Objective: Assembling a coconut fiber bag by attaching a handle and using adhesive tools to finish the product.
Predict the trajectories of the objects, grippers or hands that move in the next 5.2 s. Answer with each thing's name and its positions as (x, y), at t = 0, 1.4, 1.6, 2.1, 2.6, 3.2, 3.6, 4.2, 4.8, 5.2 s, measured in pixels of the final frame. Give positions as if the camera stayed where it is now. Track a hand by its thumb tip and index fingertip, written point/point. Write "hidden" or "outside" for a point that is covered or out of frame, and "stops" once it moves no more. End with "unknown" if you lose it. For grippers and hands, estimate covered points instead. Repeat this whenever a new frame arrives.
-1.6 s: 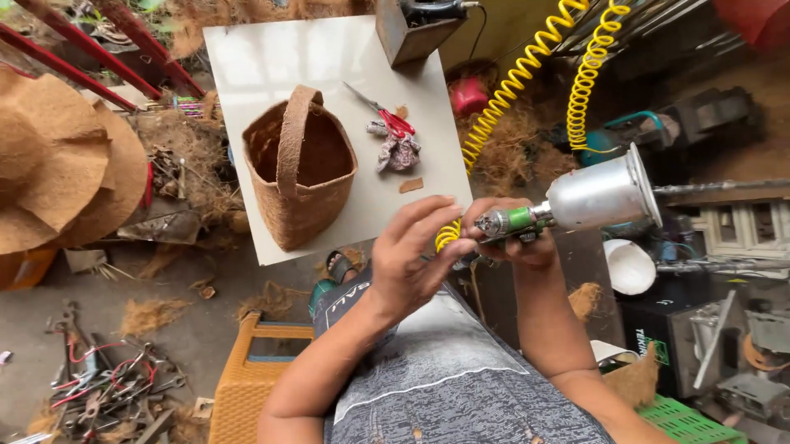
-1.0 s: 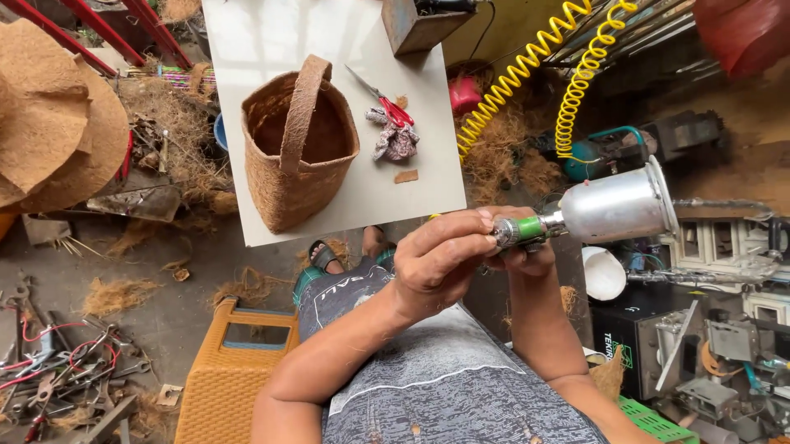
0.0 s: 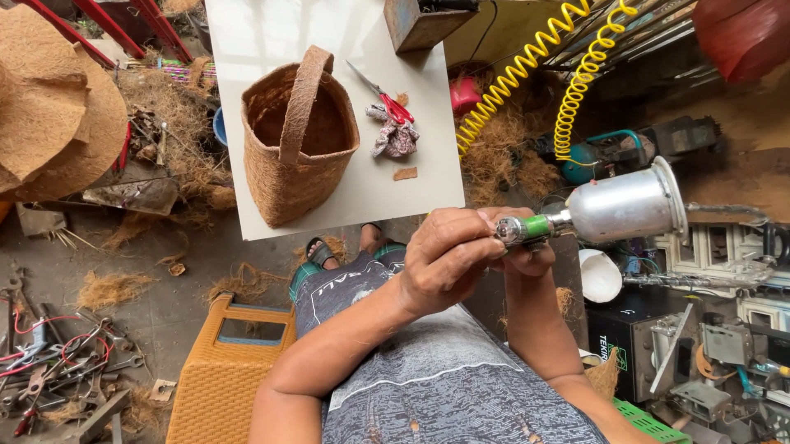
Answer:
brown coconut fiber bag with handle: (299, 142) (304, 138) (303, 136) (298, 140) (301, 130) (334, 119) (340, 123) (344, 109) (343, 98) (331, 119)
green spray gun with silver cup: (583, 216) (387, 89) (377, 98) (376, 126) (364, 149) (368, 133) (353, 181) (345, 167) (331, 136) (328, 141)
left hand: (503, 247)/(505, 247) (311, 175)/(251, 134) (311, 174)/(250, 135) (300, 176)/(241, 133) (307, 150)/(264, 130) (300, 192)/(268, 179) (309, 215)/(277, 208) (305, 187)/(288, 176) (314, 143)/(287, 136) (295, 156)/(281, 152)
right hand: (519, 257)/(491, 249) (364, 128)/(370, 145) (360, 131)/(368, 149) (356, 164)/(372, 178) (356, 186)/(379, 194) (398, 162)/(399, 159) (395, 185)/(388, 185) (389, 174)/(380, 173) (376, 156)/(371, 152) (371, 168)/(370, 164)

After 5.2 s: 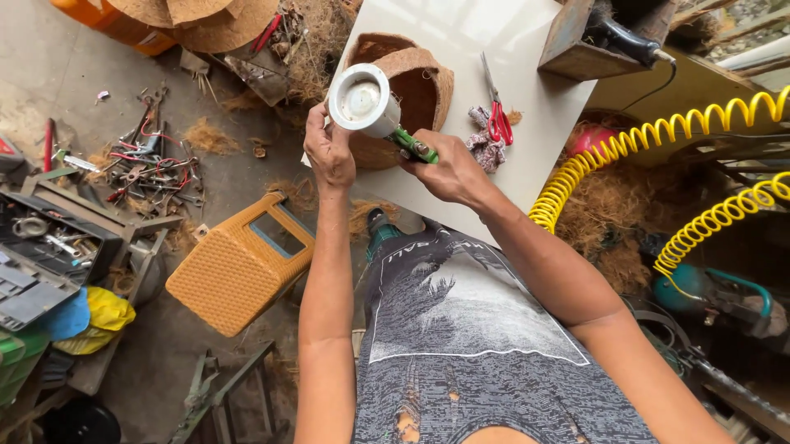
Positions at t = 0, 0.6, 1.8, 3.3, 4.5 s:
brown coconut fiber bag with handle: (397, 99) (380, 105) (391, 104) (437, 74) (435, 70)
green spray gun with silver cup: (380, 117) (367, 114) (350, 173) (506, 112) (495, 113)
left hand: (346, 114)/(338, 104) (340, 122)/(333, 107) (316, 174)/(294, 162) (422, 92)/(427, 95) (437, 97)/(429, 98)
right hand: (405, 164)/(407, 159) (380, 166)/(393, 164) (400, 196)/(402, 189) (482, 113)/(494, 110) (476, 117)/(486, 124)

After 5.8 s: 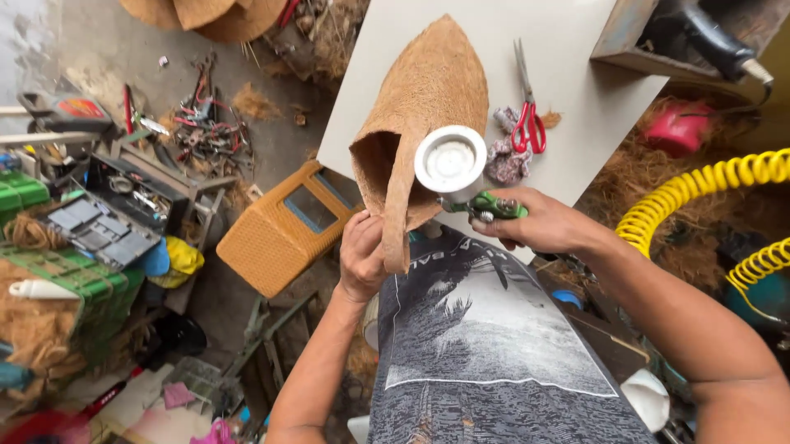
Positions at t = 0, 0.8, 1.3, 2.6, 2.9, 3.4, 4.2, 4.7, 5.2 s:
brown coconut fiber bag with handle: (420, 130) (389, 192) (386, 215) (344, 112) (368, 88) (383, 94) (373, 75) (373, 92) (384, 100)
green spray gun with silver cup: (459, 180) (476, 282) (477, 314) (421, 155) (482, 156) (453, 221) (443, 159) (454, 154) (470, 174)
left hand: (396, 241)/(398, 237) (397, 313)/(404, 304) (336, 241)/(377, 236) (391, 176)/(389, 176) (413, 161)/(411, 162) (427, 187)/(431, 162) (442, 203)/(434, 181) (447, 201)/(438, 182) (438, 198)/(445, 180)
right hand: (474, 229)/(479, 233) (448, 288)/(462, 221) (425, 282)/(440, 233) (417, 183)/(418, 175) (475, 193)/(483, 176) (437, 247)/(446, 244) (450, 200)/(458, 192) (452, 196)/(459, 190) (461, 209)/(465, 208)

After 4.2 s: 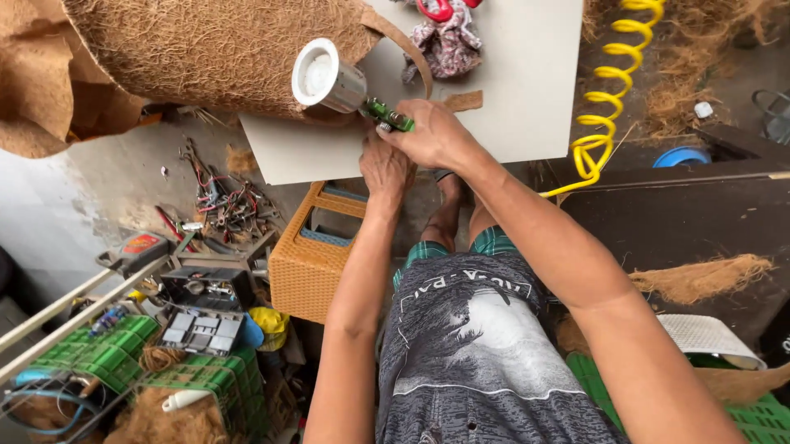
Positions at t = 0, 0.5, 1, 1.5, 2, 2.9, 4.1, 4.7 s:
brown coconut fiber bag with handle: (222, 52) (237, 70) (238, 70) (201, 16) (188, 88) (93, 122) (256, 108) (238, 102)
green spray gun with silver cup: (348, 91) (357, 76) (365, 86) (575, 91) (441, 28) outside (69, 20) outside
left hand: (410, 143)/(385, 125) (411, 137)/(387, 123) (390, 142)/(377, 116) (300, 108)/(303, 115) (182, 149)/(167, 143) (2, 113)/(19, 90) (158, 11)/outside (126, 71)/(143, 66)
right hand: (388, 136)/(401, 120) (388, 131)/(400, 117) (386, 141)/(395, 136) (481, 143)/(484, 141) (337, 144)/(386, 175) (87, 72)/(95, 30) (112, 94)/(134, 49) (138, 67)/(164, 37)

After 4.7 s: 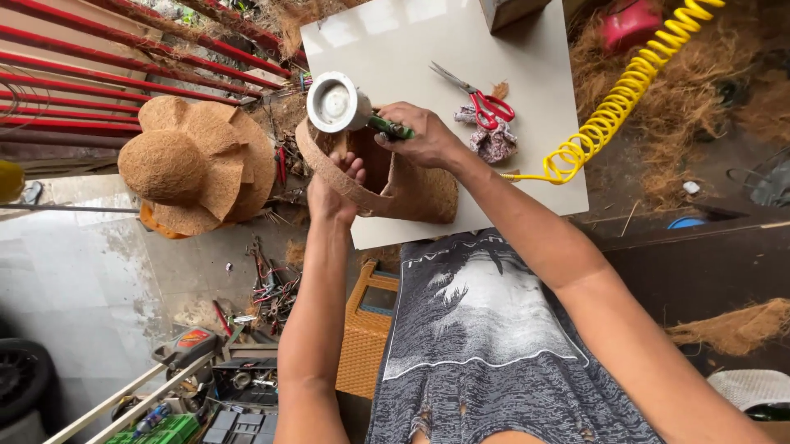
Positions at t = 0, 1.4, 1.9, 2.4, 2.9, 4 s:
green spray gun with silver cup: (352, 112) (340, 143) (352, 159) (362, 160) (365, 159) (372, 149)
left hand: (336, 155)/(339, 154) (315, 155)/(313, 152) (358, 166)/(335, 151) (364, 176)/(353, 170) (362, 174)/(352, 164) (341, 163)/(335, 164)
right hand: (373, 143)/(378, 132) (374, 176)/(380, 162) (394, 185)/(395, 170) (398, 187)/(403, 174) (403, 191)/(408, 175) (394, 183)/(402, 174)

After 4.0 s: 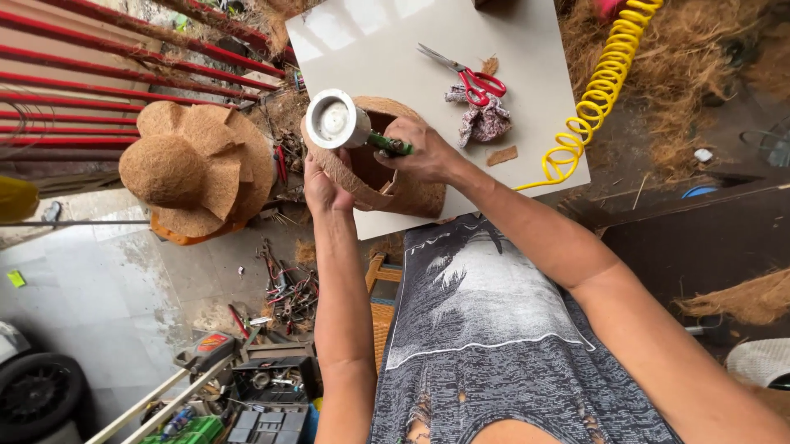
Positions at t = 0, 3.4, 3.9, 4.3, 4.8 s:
left hand: (323, 147)/(317, 148) (493, 134)/(487, 113) (495, 138)/(488, 116) (427, 163)/(380, 114) (494, 146)/(440, 74)

